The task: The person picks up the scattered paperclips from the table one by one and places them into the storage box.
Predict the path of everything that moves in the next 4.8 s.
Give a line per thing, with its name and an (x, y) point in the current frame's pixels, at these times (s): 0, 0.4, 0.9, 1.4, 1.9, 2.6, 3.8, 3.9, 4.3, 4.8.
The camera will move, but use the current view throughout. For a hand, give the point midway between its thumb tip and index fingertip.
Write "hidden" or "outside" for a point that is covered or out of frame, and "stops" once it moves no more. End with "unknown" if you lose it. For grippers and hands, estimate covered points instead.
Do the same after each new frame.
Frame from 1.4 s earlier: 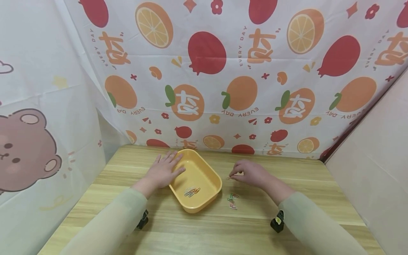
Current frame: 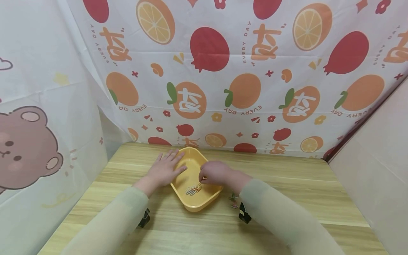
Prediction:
right hand: (191, 184) (188, 187) (188, 187) (190, 181) (198, 178) (220, 180) (231, 194) (230, 196) (227, 197) (226, 195)

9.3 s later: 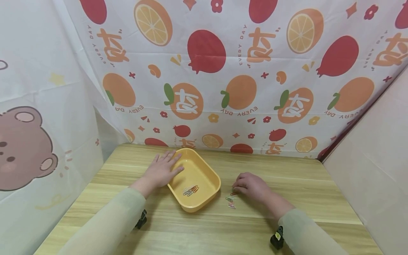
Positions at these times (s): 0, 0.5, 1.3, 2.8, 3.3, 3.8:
green paperclip: (233, 191) (235, 180) (215, 177) (191, 191) stops
right hand: (223, 190) (224, 180) (205, 177) (181, 191) (181, 188) (185, 180)

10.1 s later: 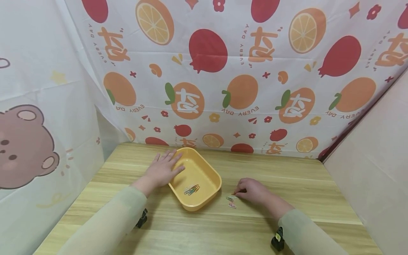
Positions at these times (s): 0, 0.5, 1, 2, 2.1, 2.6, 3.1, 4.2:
red paperclip: (235, 193) (236, 192) (236, 186) (205, 178) (201, 180) (196, 187) (195, 189) (198, 191)
right hand: (225, 196) (226, 194) (226, 187) (195, 180) (192, 181) (186, 190) (184, 192) (184, 183)

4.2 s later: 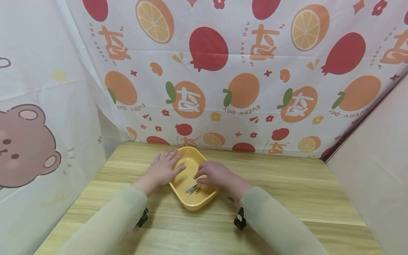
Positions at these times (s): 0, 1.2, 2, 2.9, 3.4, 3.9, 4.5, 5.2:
right hand: (185, 182) (217, 185) (226, 201) (224, 208) stops

